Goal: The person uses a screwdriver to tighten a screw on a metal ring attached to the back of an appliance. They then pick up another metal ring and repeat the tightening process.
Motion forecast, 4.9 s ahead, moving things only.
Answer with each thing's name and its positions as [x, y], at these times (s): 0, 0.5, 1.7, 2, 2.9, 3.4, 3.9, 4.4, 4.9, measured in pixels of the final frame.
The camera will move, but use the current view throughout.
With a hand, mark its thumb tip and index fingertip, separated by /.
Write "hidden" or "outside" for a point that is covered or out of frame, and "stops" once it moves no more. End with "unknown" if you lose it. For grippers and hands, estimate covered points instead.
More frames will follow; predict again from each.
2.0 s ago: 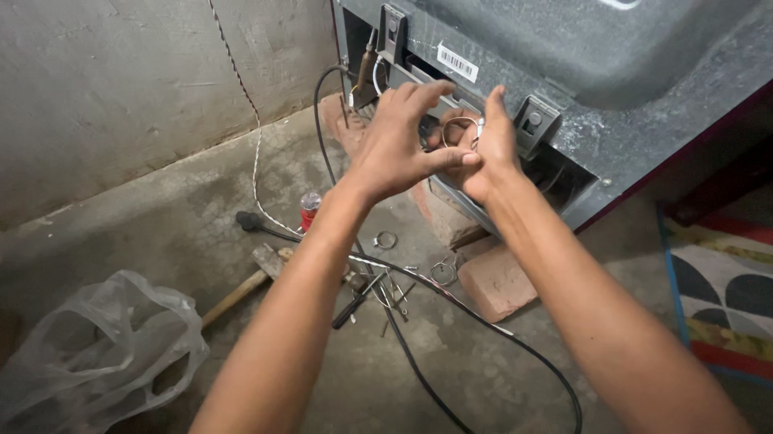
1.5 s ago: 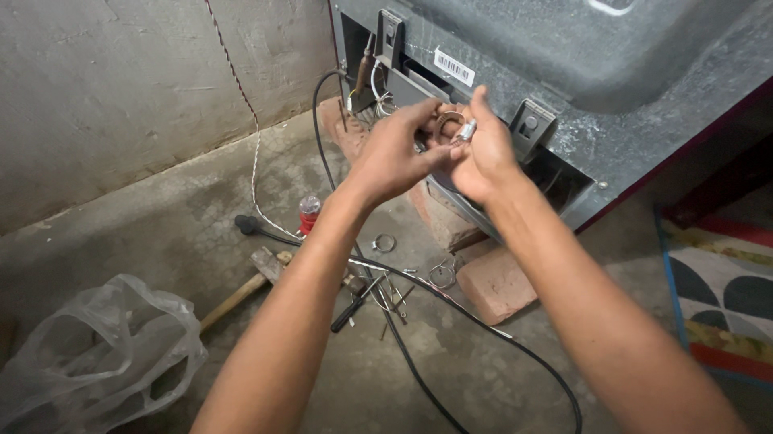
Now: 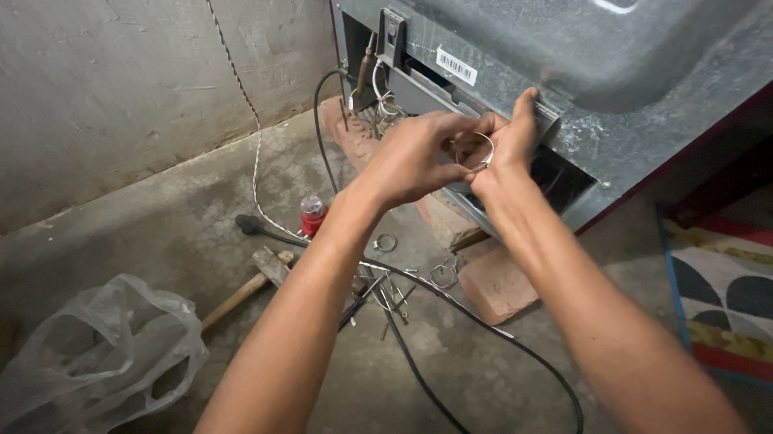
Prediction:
left hand: [468, 178]/[479, 120] [472, 181]/[484, 126] [472, 178]/[469, 145] [469, 173]/[465, 148] [470, 179]/[464, 149] [471, 176]/[463, 153] [469, 171]/[465, 150] [471, 174]/[469, 148] [457, 170]/[466, 117]
right hand: [542, 92]/[484, 134] [544, 90]/[501, 137] [501, 87]/[437, 110] [498, 91]/[438, 114] [486, 91]/[437, 111] [484, 96]/[440, 118] [485, 90]/[437, 116] [489, 90]/[439, 113] [488, 84]/[446, 110]

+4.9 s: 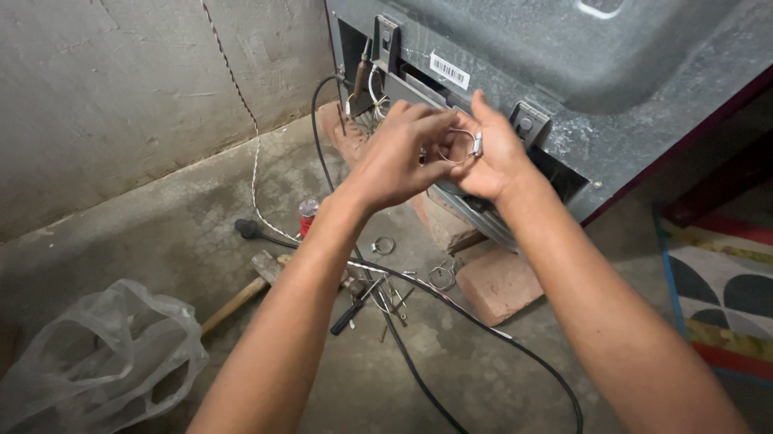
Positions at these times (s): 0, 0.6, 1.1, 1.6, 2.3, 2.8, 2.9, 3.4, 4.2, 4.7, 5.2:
silver metal hose clamp: [458, 146] [459, 145] [454, 138] [438, 137] [446, 129] [425, 122] [417, 118] [411, 123] [421, 131] [428, 132] [431, 134]
left hand: [450, 173]/[458, 120] [443, 155]/[450, 130] [451, 173]/[452, 106] [446, 165]/[439, 109] [443, 159]/[429, 109] [415, 130]/[415, 102] [405, 119]/[403, 87] [414, 138]/[402, 101] [425, 153]/[417, 100] [439, 158]/[423, 101] [440, 158]/[432, 104]
right hand: [480, 88]/[439, 114] [472, 98]/[437, 117] [479, 94]/[442, 109] [452, 113]/[430, 105] [466, 112]/[454, 101] [439, 128]/[425, 101] [436, 131]/[422, 104] [430, 130]/[422, 110] [443, 124]/[429, 119] [451, 115]/[424, 114] [450, 112]/[422, 104]

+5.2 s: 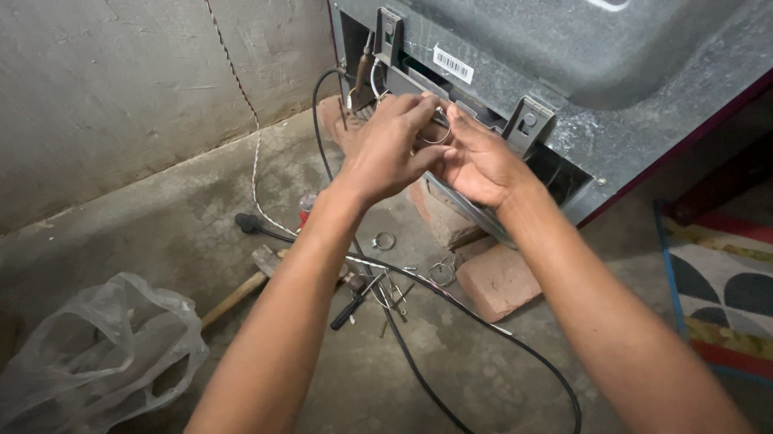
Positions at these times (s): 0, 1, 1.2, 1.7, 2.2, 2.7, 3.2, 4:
silver metal hose clamp: [435, 127] [440, 145] [437, 146] [438, 143] [430, 141] [433, 146] [428, 135] [425, 139]
left hand: [444, 151]/[437, 96] [449, 166]/[432, 134] [446, 164]/[435, 133] [446, 160]/[434, 127] [440, 159]/[433, 115] [440, 165]/[439, 114] [429, 157]/[420, 113] [432, 156]/[419, 139]
right hand: [455, 105]/[426, 96] [453, 125]/[429, 125] [450, 123]/[427, 124] [452, 119]/[427, 123] [443, 120]/[426, 112] [448, 131]/[429, 122] [450, 138]/[439, 119] [442, 134]/[431, 122]

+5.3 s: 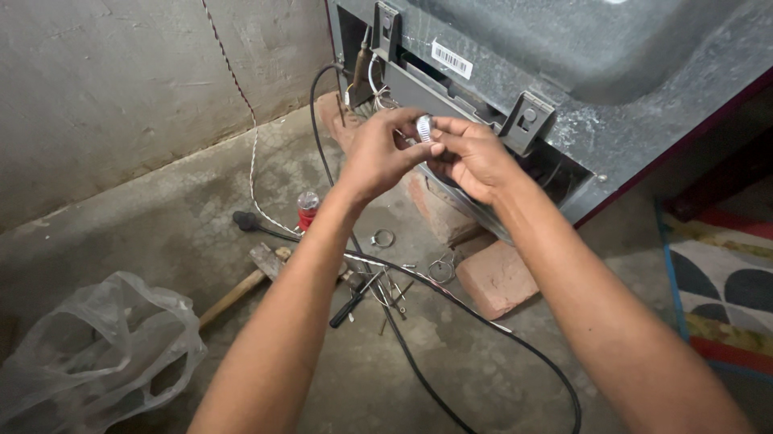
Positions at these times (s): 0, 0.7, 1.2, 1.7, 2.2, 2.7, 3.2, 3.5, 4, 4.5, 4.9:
silver metal hose clamp: [422, 130] [416, 137] [420, 139] [436, 138] [431, 139] [425, 138] [430, 139] [424, 135] [419, 142] [415, 165] [413, 174]
left hand: [438, 152]/[425, 116] [429, 152]/[415, 128] [436, 150]/[425, 106] [428, 147]/[419, 123] [426, 130]/[416, 125] [422, 128]/[416, 126] [417, 120]/[408, 132] [415, 126]/[409, 127] [405, 121]/[400, 132] [397, 218]/[390, 219] [374, 271]/[368, 261]
right hand: [434, 131]/[420, 121] [428, 132]/[414, 130] [433, 132]/[425, 124] [440, 125]/[428, 124] [433, 126]/[429, 125] [431, 121]/[429, 122] [431, 120]/[425, 125] [425, 135]/[422, 135] [420, 150]/[423, 138] [417, 174]/[422, 172] [417, 185]/[420, 182]

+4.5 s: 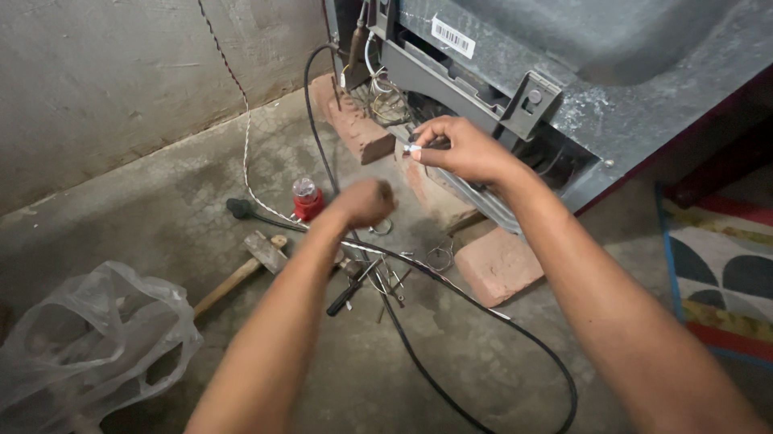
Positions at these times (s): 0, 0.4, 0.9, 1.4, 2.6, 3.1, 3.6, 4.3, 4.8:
silver metal hose clamp: [413, 148] [412, 158] [416, 157] [413, 154] [441, 142] [454, 118] [441, 118] [439, 111] [442, 110]
black-handled screwdriver: [353, 287] hidden hidden hidden hidden [353, 131] [341, 124] [341, 132] [340, 133]
left hand: [395, 203]/[387, 204] [371, 257]/[366, 247] [371, 259]/[371, 248] [365, 261]/[367, 255] [377, 189]/[376, 188] [440, 133]/[428, 134] [426, 108]/[426, 100] [426, 109]/[417, 106] [428, 106]/[428, 105]
right hand: [415, 157]/[421, 155] [416, 168]/[418, 165] [419, 167]/[420, 166] [415, 164]/[419, 165] [448, 125]/[438, 129] [460, 92]/[454, 111] [446, 98]/[435, 103] [445, 91]/[438, 98] [451, 86]/[444, 95]

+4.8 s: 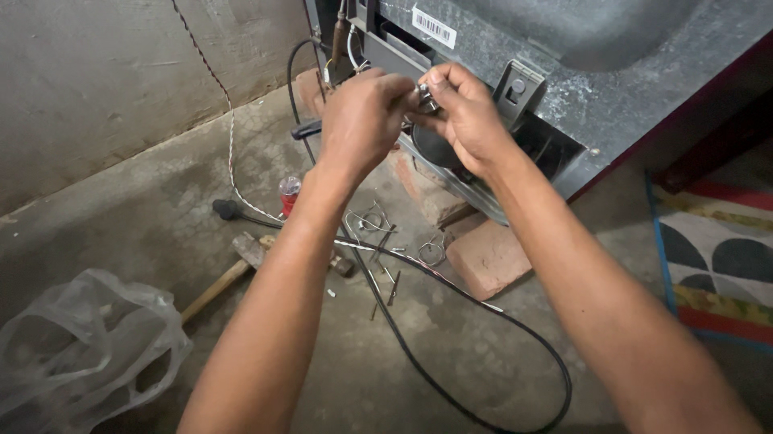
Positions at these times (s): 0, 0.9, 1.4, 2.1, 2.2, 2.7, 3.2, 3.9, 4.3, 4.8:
silver metal hose clamp: [425, 100] [430, 105] [432, 108] [424, 114] [423, 113] [422, 113] [422, 119] [441, 110] [438, 111] [434, 108]
black-handled screwdriver: [320, 127] [324, 124] [322, 118] [319, 124] [319, 133] [317, 135] [316, 137] [404, 94] [404, 97] [410, 104]
left hand: [410, 96]/[410, 95] [404, 102]/[411, 93] [406, 103]/[417, 95] [412, 100]/[412, 99] [416, 102]/[414, 96] [414, 99]/[410, 109] [409, 115]/[404, 109] [409, 99]/[388, 96] [409, 101]/[386, 100] [412, 103]/[389, 115]
right hand: [433, 75]/[427, 84] [443, 82]/[427, 87] [444, 83]/[429, 89] [435, 85]/[424, 98] [435, 85]/[423, 98] [431, 86]/[418, 99] [415, 103]/[413, 114] [440, 85]/[436, 93] [441, 89]/[436, 98] [433, 87]/[429, 100]

